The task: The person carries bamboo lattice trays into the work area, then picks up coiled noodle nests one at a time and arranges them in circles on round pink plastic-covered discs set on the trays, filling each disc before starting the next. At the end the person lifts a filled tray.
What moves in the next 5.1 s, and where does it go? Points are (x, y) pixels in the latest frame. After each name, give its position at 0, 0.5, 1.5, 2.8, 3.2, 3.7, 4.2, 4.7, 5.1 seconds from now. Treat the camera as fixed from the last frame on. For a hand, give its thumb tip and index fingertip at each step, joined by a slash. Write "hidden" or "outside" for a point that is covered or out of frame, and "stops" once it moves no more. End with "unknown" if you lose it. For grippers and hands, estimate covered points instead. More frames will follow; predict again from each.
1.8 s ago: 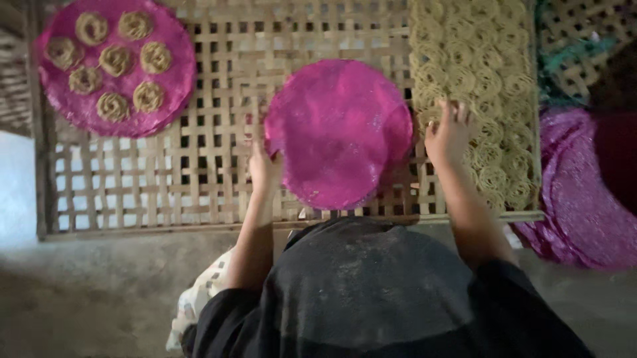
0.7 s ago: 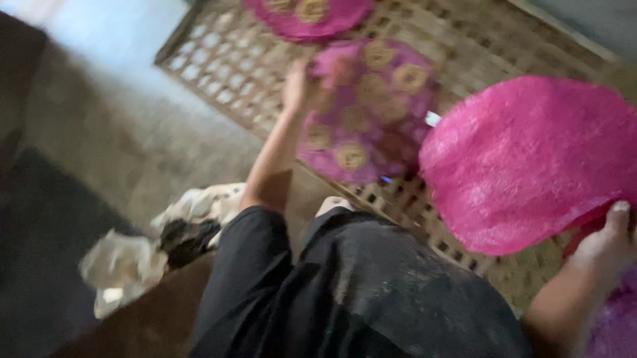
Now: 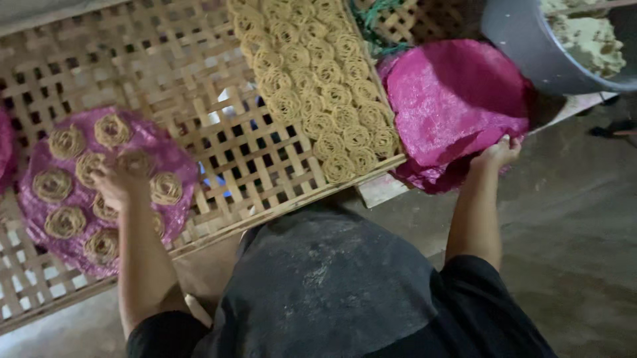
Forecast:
round pink plastic sheet: (456, 101) (453, 119) stops
coiled noodle nest: (134, 165) (152, 155) (292, 130) (292, 130) (292, 130) (292, 130) hidden hidden hidden
coiled noodle nest: (165, 188) (165, 188) (176, 194) (306, 155) (306, 155) (306, 155) hidden hidden hidden
coiled noodle nest: (111, 130) (111, 130) (111, 130) (254, 186) (309, 180) (313, 177) stops
coiled noodle nest: (107, 206) (107, 206) (107, 206) (107, 206) (119, 212) (131, 202) (218, 11) outside outside
coiled noodle nest: (66, 142) (66, 142) (66, 142) (66, 142) (66, 142) (66, 142) (66, 142) (83, 145) (150, 90)
left hand: (139, 157)/(108, 162) (166, 144)/(155, 144) (194, 196)/(190, 192) (224, 200)/(217, 178) (127, 224)/(114, 206) (161, 200)/(157, 200) (107, 169)/(72, 156) (93, 143)/(79, 146) (136, 96)/(132, 89)
right hand: (514, 126)/(520, 120) (363, 142)/(367, 132) (260, 160)/(258, 158) (273, 178)/(265, 177) (322, 180)/(321, 168) (217, 175)/(213, 179) (206, 8)/outside outside (153, 72)/(162, 86)

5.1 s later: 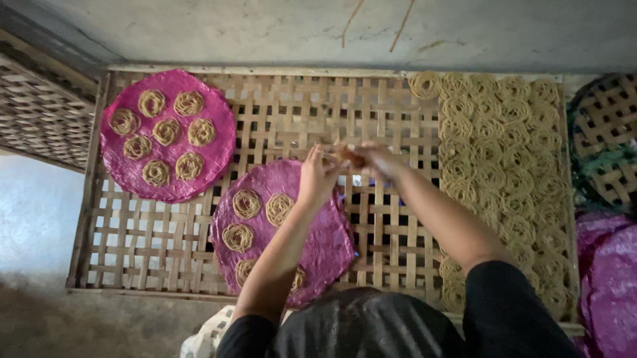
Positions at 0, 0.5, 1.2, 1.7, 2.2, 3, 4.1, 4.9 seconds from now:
translucent pink plastic sheet: (283, 232) (283, 232) (283, 232) (283, 232) (283, 232) (309, 225) (304, 202) (309, 205)
coiled noodle nest: (347, 157) (427, 104) (427, 105) (427, 105) (427, 105) (427, 105) hidden hidden
coiled noodle nest: (280, 209) (280, 209) (398, 150) (422, 128) (426, 130) (426, 130) hidden hidden
coiled noodle nest: (247, 204) (247, 204) (247, 204) (254, 199) (348, 181) (423, 157) hidden hidden
coiled noodle nest: (238, 238) (238, 238) (238, 238) (238, 238) (238, 238) (266, 221) (420, 179) (426, 177)
coiled noodle nest: (297, 278) (297, 278) (297, 278) (297, 278) (297, 278) (297, 278) (303, 257) (425, 197)
left hand: (338, 162)/(336, 153) (275, 213)/(266, 201) (276, 208)/(258, 191) (255, 201)/(243, 194) (307, 206)/(293, 186) (263, 223)/(262, 214) (301, 241)/(294, 236) (264, 248)/(243, 234)
right hand: (353, 141)/(350, 150) (432, 99)/(435, 87) (392, 145)/(392, 139) (400, 136)/(400, 122) (352, 170)/(349, 173) (317, 208)/(315, 198) (409, 179)/(412, 172) (430, 185)/(434, 179)

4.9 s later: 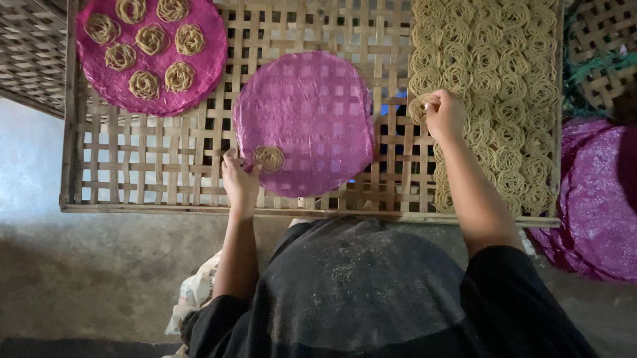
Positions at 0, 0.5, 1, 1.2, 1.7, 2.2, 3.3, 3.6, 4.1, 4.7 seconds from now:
translucent pink plastic sheet: (304, 124) (335, 123) (349, 126) (350, 126) (349, 128) (352, 128) (367, 124) (531, 124) (615, 197) (615, 197)
coiled noodle nest: (268, 158) (325, 156) (358, 162) (363, 161) (368, 165) (366, 160) (483, 153) hidden hidden hidden
left hand: (259, 169)/(237, 153) (301, 157)/(303, 146) (315, 159)/(319, 160) (321, 162)/(323, 165) (321, 162)/(326, 164) (329, 160)/(334, 163) (341, 153)/(344, 145) (427, 177)/(431, 163) (322, 137)/(314, 120) (206, 96)/(201, 81)
right hand: (426, 101)/(430, 95) (331, 153)/(328, 150) (337, 163)/(334, 160) (343, 155)/(336, 153) (351, 158)/(347, 158) (355, 158)/(353, 159) (429, 133)/(416, 125) (556, 160)/(558, 151) outside (485, 140)/(490, 133)

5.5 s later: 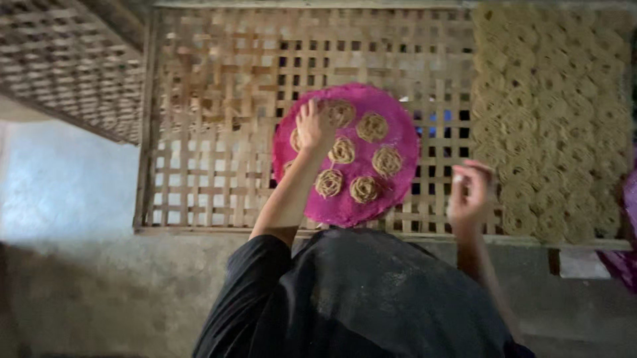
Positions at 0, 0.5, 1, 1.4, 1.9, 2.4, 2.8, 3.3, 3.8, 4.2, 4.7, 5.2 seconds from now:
coiled noodle nest: (338, 113) (394, 152) (481, 181) (491, 183) (491, 183) (491, 183) (491, 183) (491, 183) hidden hidden hidden hidden
coiled noodle nest: (372, 127) (372, 127) (372, 127) (372, 127) (372, 127) (370, 134) (451, 221) (490, 210) hidden hidden hidden hidden
coiled noodle nest: (387, 161) (387, 161) (387, 161) (387, 161) (464, 210) (484, 205) (487, 209) hidden hidden hidden hidden hidden
coiled noodle nest: (364, 189) (364, 189) (364, 189) (364, 189) (364, 189) (364, 189) (363, 193) (362, 198) (458, 106) (450, 18) (461, 14) (461, 14)
coiled noodle nest: (341, 150) (341, 150) (341, 150) (341, 150) (341, 150) (341, 150) (341, 150) (341, 150) (341, 150) (335, 156) (355, 137) (447, 45)
left hand: (333, 119)/(327, 99) (396, 158)/(393, 147) (381, 163)/(384, 147) (375, 166)/(375, 155) (386, 150)/(379, 127) (379, 134)/(374, 142) (387, 209)/(390, 184) (366, 199)/(363, 194) (342, 154)/(335, 134) (332, 156)/(321, 149) (365, 135)/(359, 134) (306, 153)/(285, 147)
right hand: (460, 174)/(458, 169) (423, 159)/(408, 154) (485, 177)/(494, 171) (448, 192)/(449, 182) (461, 203)/(458, 196) (458, 199)/(468, 188) (461, 224)/(455, 213) (460, 226)/(463, 220) (453, 109)/(460, 105) (449, 5)/outside (400, 89)/(394, 99) (447, 35)/(443, 28)

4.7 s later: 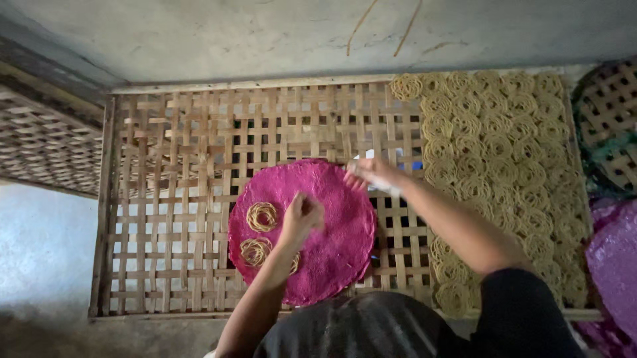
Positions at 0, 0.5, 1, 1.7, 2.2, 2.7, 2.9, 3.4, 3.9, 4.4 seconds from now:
coiled noodle nest: (292, 262) (292, 262) (292, 262) (290, 258) (287, 257) (333, 251) (391, 174) (409, 147) (412, 152) (412, 152)
coiled noodle nest: (256, 251) (256, 251) (256, 251) (256, 251) (256, 251) (256, 251) (256, 251) (262, 247) (321, 230) (411, 167)
coiled noodle nest: (262, 216) (262, 216) (263, 214) (402, 132) (408, 131) stops
coiled noodle nest: (311, 212) (396, 115) (404, 107) (407, 108) (407, 108) (407, 108) (407, 108) hidden hidden hidden
left hand: (324, 205)/(319, 203) (267, 225)/(248, 219) (263, 211)/(254, 209) (305, 269)/(304, 248) (289, 262)/(286, 245) (312, 262)/(303, 243) (259, 249)/(240, 232) (247, 245)/(247, 243) (256, 238)/(257, 237) (240, 237)/(242, 235)
right hand: (355, 158)/(352, 165) (396, 104)/(393, 97) (401, 106)/(401, 91) (407, 121)/(403, 115) (354, 212)/(352, 206) (339, 240)/(328, 246) (392, 170)/(387, 165) (389, 154)/(393, 139) (333, 220)/(329, 216) (415, 164)/(425, 149)

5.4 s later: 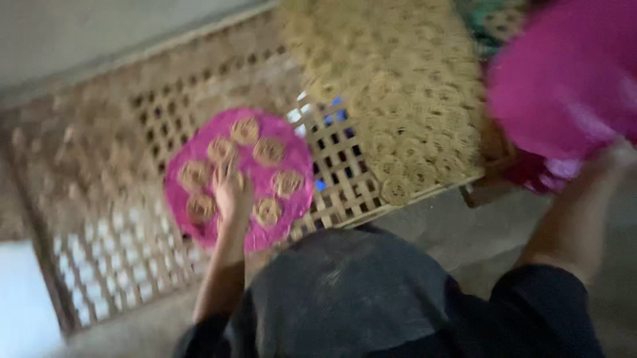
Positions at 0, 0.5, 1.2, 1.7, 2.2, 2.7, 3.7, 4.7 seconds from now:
round pink plastic sheet: (567, 80) (500, 123) stops
round pink plastic sheet: (239, 179) (239, 179) (239, 179) (239, 179) (239, 179) (239, 179) (252, 175) (259, 173)
coiled noodle nest: (245, 130) (241, 128) (315, 112) (294, 131) stops
coiled noodle nest: (269, 151) (269, 151) (269, 151) (267, 150) (323, 134) (304, 164) stops
coiled noodle nest: (287, 183) (287, 183) (287, 183) (287, 183) (291, 178) (326, 184) (395, 163) hidden
coiled noodle nest: hidden hidden (233, 185) (233, 185) (233, 185) (233, 185) (249, 183) (374, 164)
coiled noodle nest: (266, 211) (266, 211) (266, 211) (266, 211) (266, 211) (266, 211) (266, 211) (281, 212)
left hand: (247, 172)/(237, 155) (240, 120)/(229, 123) (267, 150)/(251, 135) (286, 145)/(279, 144) (292, 187)/(286, 175) (320, 190)/(315, 175) (248, 185)/(234, 181) (288, 212)/(284, 203)

